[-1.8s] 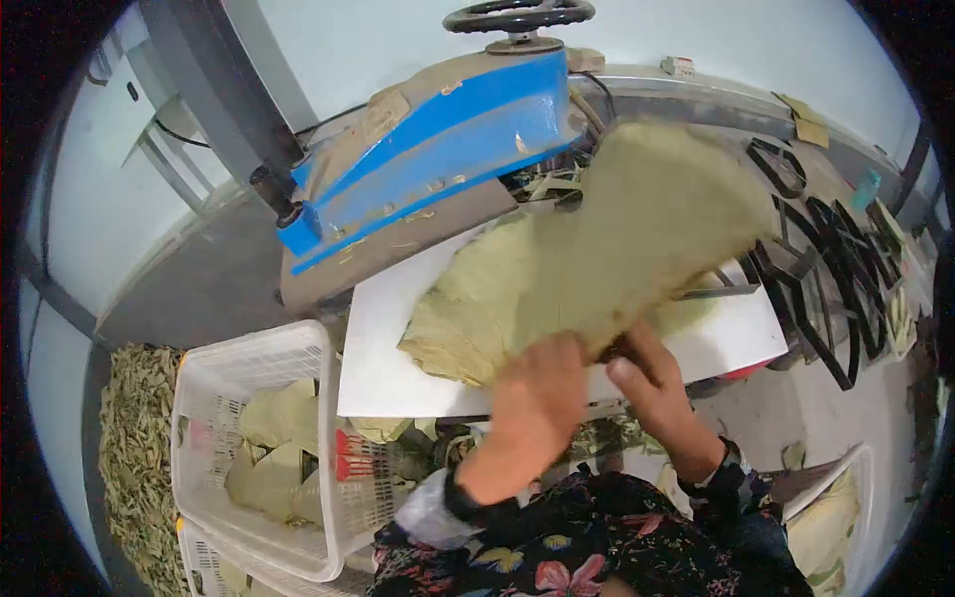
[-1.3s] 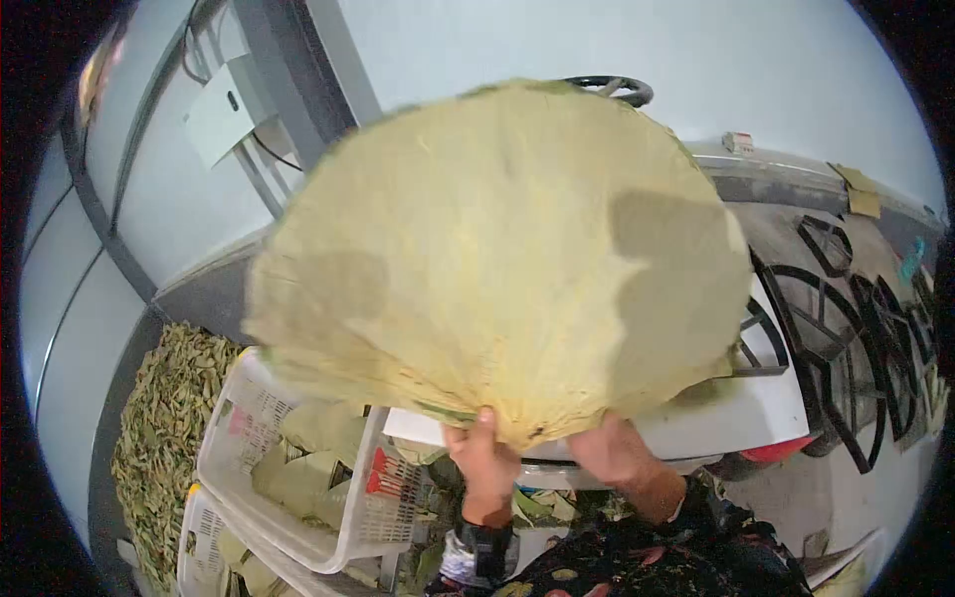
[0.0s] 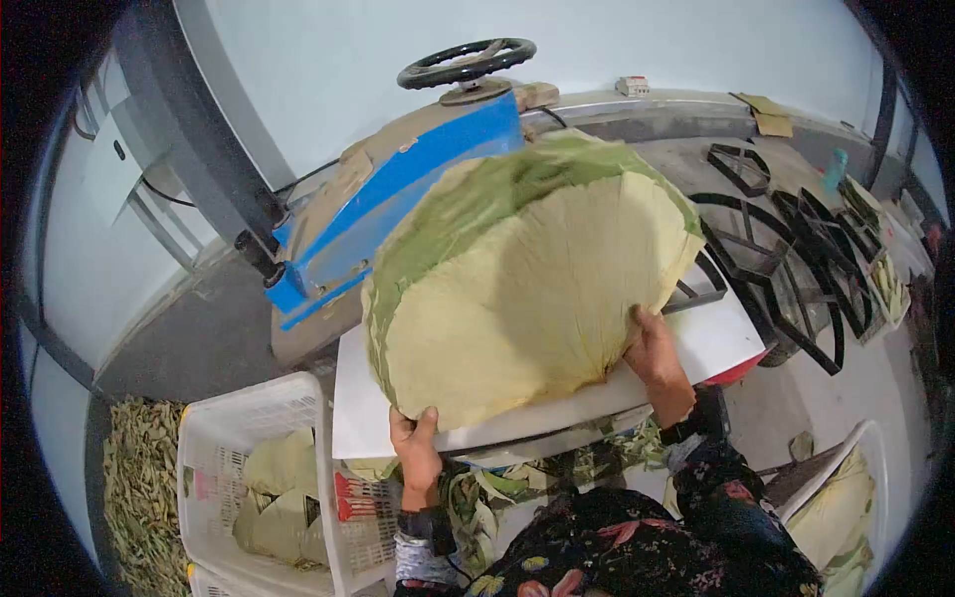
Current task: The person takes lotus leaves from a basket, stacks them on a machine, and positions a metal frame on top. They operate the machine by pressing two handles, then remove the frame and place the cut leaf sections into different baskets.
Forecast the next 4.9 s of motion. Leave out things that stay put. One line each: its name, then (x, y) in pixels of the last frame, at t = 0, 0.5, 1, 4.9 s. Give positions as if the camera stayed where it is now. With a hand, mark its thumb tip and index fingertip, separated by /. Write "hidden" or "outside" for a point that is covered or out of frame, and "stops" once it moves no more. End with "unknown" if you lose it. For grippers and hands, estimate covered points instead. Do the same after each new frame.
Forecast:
stack of lotus leaves: (530, 284) (537, 372) (522, 335) (550, 315)
left hand: (431, 410)/(415, 389) (404, 432)/(401, 419) (518, 423)/(510, 383) unknown
right hand: (637, 307)/(625, 286) (634, 348)/(635, 335) (607, 330)/(613, 317) unknown

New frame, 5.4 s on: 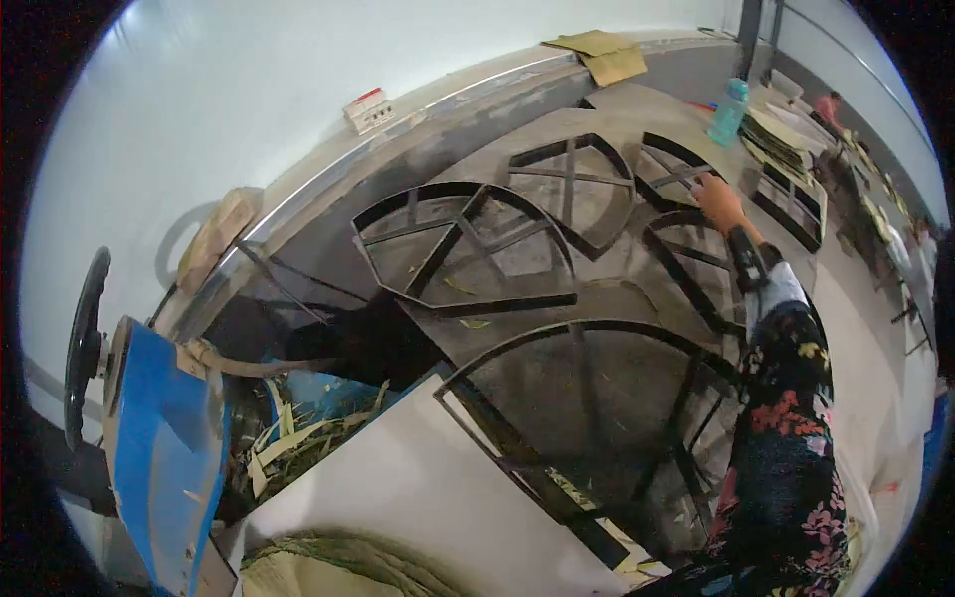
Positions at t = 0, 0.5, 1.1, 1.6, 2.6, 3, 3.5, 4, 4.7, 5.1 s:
stack of lotus leaves: (343, 575) outside outside outside outside outside outside outside outside outside
semicircular metal cutting frame: (713, 276) (722, 294) (737, 326) outside outside outside outside outside outside outside

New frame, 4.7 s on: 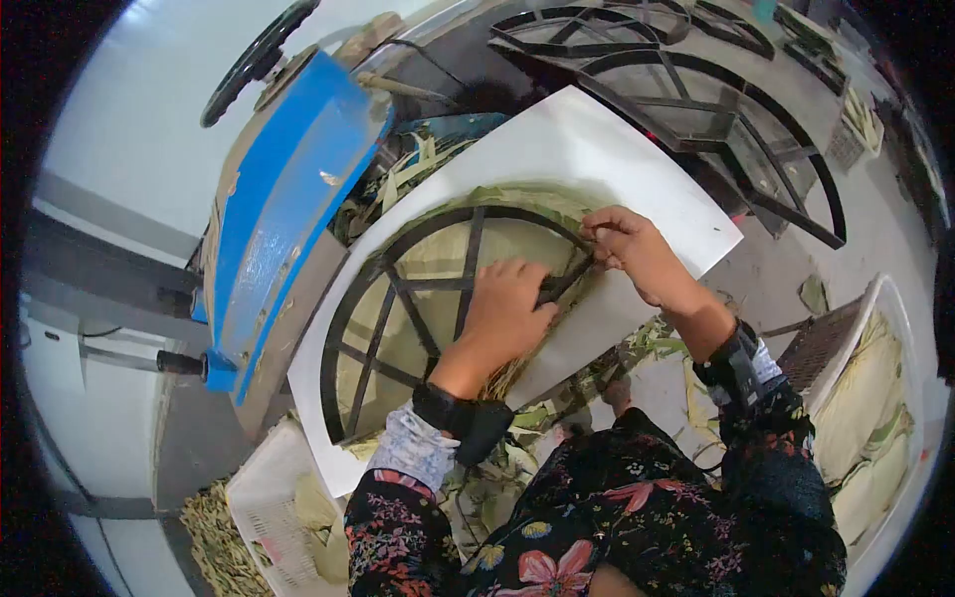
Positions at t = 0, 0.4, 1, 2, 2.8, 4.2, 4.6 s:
stack of lotus leaves: (455, 306) (473, 289) (472, 292) (465, 295) (475, 285) (437, 334) (445, 333)
semicircular metal cutting frame: (440, 298) (440, 289) (442, 287) (440, 286) (446, 283) (409, 327) (408, 337)
left hand: (549, 309)/(540, 270) (541, 295)/(528, 266) (536, 289)/(522, 263) (560, 308)/(545, 264) (554, 299)/(549, 266) (506, 473)/(505, 444) (512, 469)/(517, 454)
right hand: (602, 236)/(588, 226) (593, 245)/(585, 242) (569, 257)/(571, 267) (597, 291)/(592, 300) (588, 317)/(574, 296) (517, 410)/(498, 400) (476, 416)/(468, 402)

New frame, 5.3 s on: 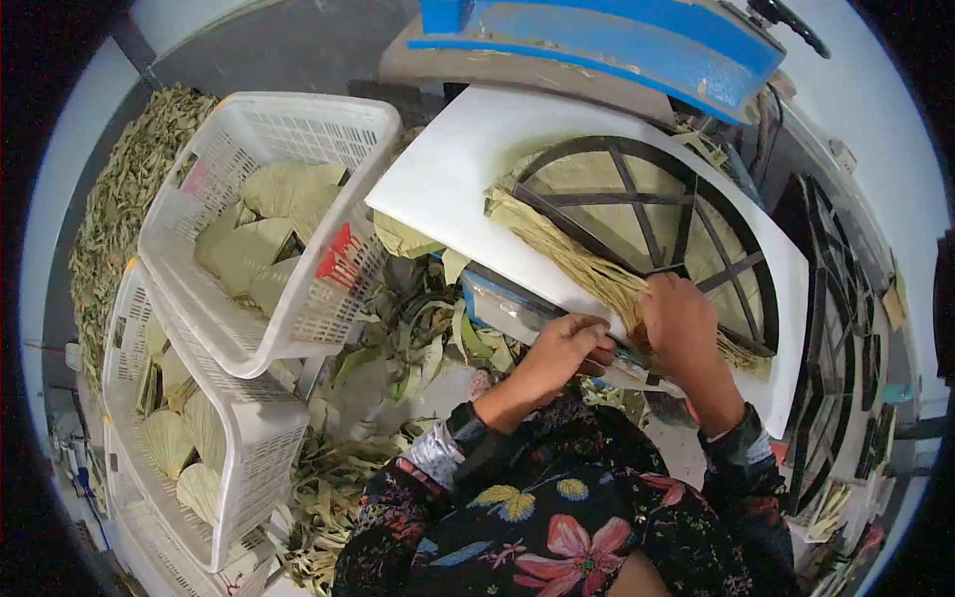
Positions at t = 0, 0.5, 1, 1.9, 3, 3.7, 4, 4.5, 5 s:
stack of lotus leaves: (634, 246) (636, 242) (633, 244) (636, 247) (675, 228) (657, 227) (639, 226) (640, 230) (703, 242)
semicircular metal cutting frame: (664, 224) (667, 220) (669, 219) (668, 223) (686, 219) (672, 225) (663, 224) (661, 229) (685, 236)
left hand: (601, 328)/(608, 327) (602, 311)/(608, 310) (611, 294)/(616, 296) (609, 286)/(621, 297) (574, 241)/(593, 220) (633, 329)/(660, 306) (632, 324)/(645, 312) (630, 327)/(645, 316) (677, 330)/(703, 307)
right hand: (648, 300)/(657, 297) (633, 306)/(652, 302) (646, 285)/(662, 289) (646, 299)/(656, 297) (651, 328)/(676, 276) (667, 290)/(677, 255) (667, 288)/(676, 265) (665, 289)/(676, 266) (708, 310)/(721, 284)

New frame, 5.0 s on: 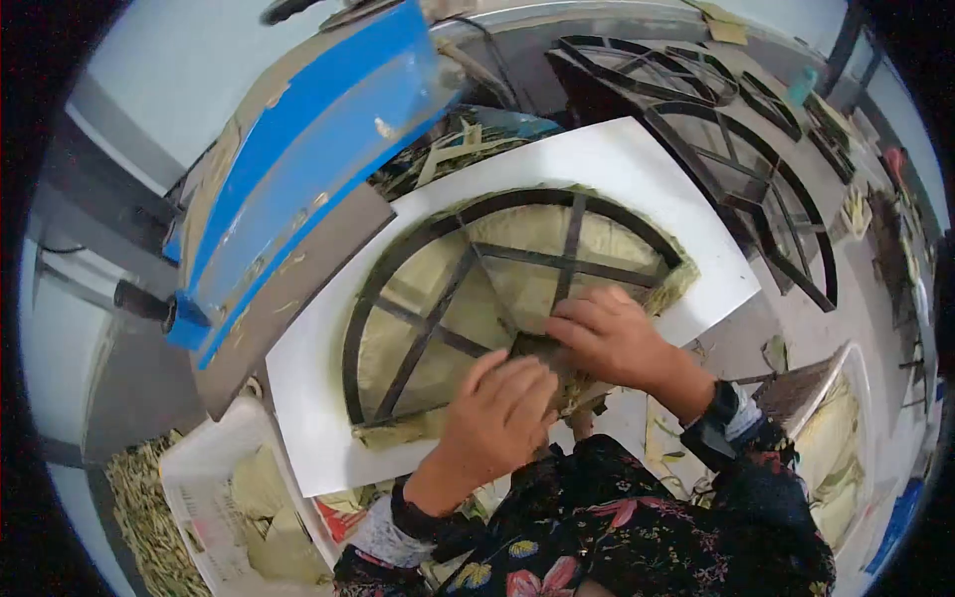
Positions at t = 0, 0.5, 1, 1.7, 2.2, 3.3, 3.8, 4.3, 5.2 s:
stack of lotus leaves: (507, 306) (545, 286) (574, 280) (567, 282) (564, 286) (531, 289) (496, 318) (498, 316) (660, 267)
semicircular metal cutting frame: (500, 284) (503, 270) (516, 265) (515, 260) (509, 262) (499, 271) (487, 294) stops
blue press swing arm with handles: (306, 172) (306, 172) (306, 172) (306, 172) (306, 172) (306, 172) (306, 172) (295, 174) (369, 216)
left hand: (556, 414)/(558, 377) (631, 309)/(626, 267) (637, 292)/(634, 259) (635, 291)/(634, 255) (633, 295)/(631, 258) (637, 309)/(630, 274) (123, 261)/(95, 276) (114, 281)/(125, 288) (127, 362)/(143, 344)
right hand: (572, 349)/(557, 324) (657, 337)/(650, 314) (660, 336)/(652, 317) (664, 329)/(658, 302) (661, 327)/(661, 297) (669, 333)/(669, 308) (555, 425)/(553, 393) (552, 424)/(555, 392) (299, 410)/(310, 402)

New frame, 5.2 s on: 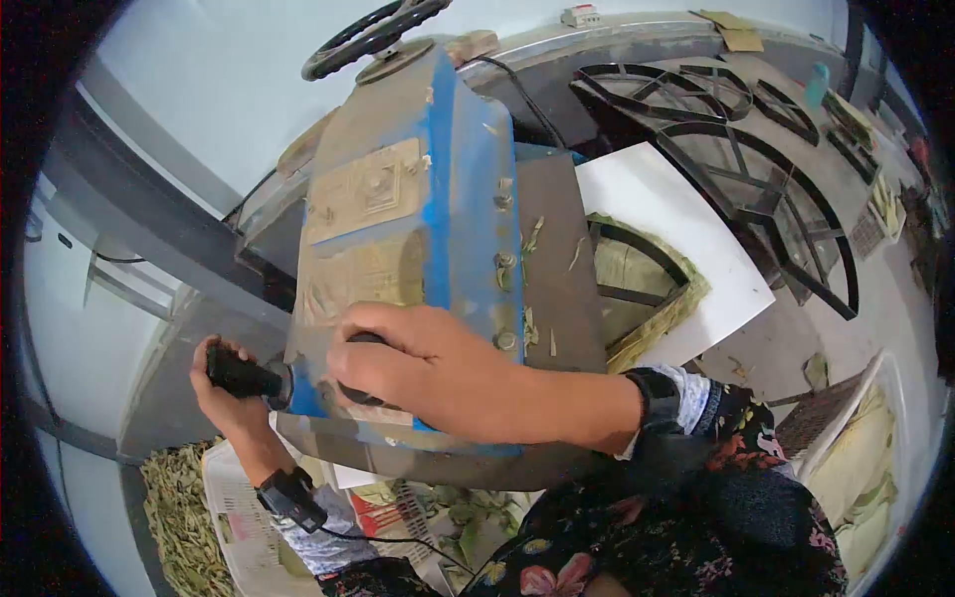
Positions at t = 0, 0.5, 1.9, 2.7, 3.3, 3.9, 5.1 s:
semicircular metal cutting frame: (634, 276) (634, 276) (634, 276) (634, 276) (593, 285) (570, 290) (517, 309)
blue press swing arm with handles: (410, 246) (433, 250) (498, 232) (518, 222) (504, 233) (367, 256) (342, 209)
left hand: (198, 350)/(214, 338) (230, 370)/(242, 353) (337, 362)/(369, 319) (498, 342)/(497, 309) (372, 354)/(397, 335) (319, 388)/(253, 388) (545, 578)/(535, 560)
right hand: (337, 361)/(346, 367) (434, 354)/(427, 373) (712, 151)/(689, 182) (715, 143)/(712, 169) (713, 154)/(692, 174) (653, 250)/(671, 217) (585, 364)/(567, 344)

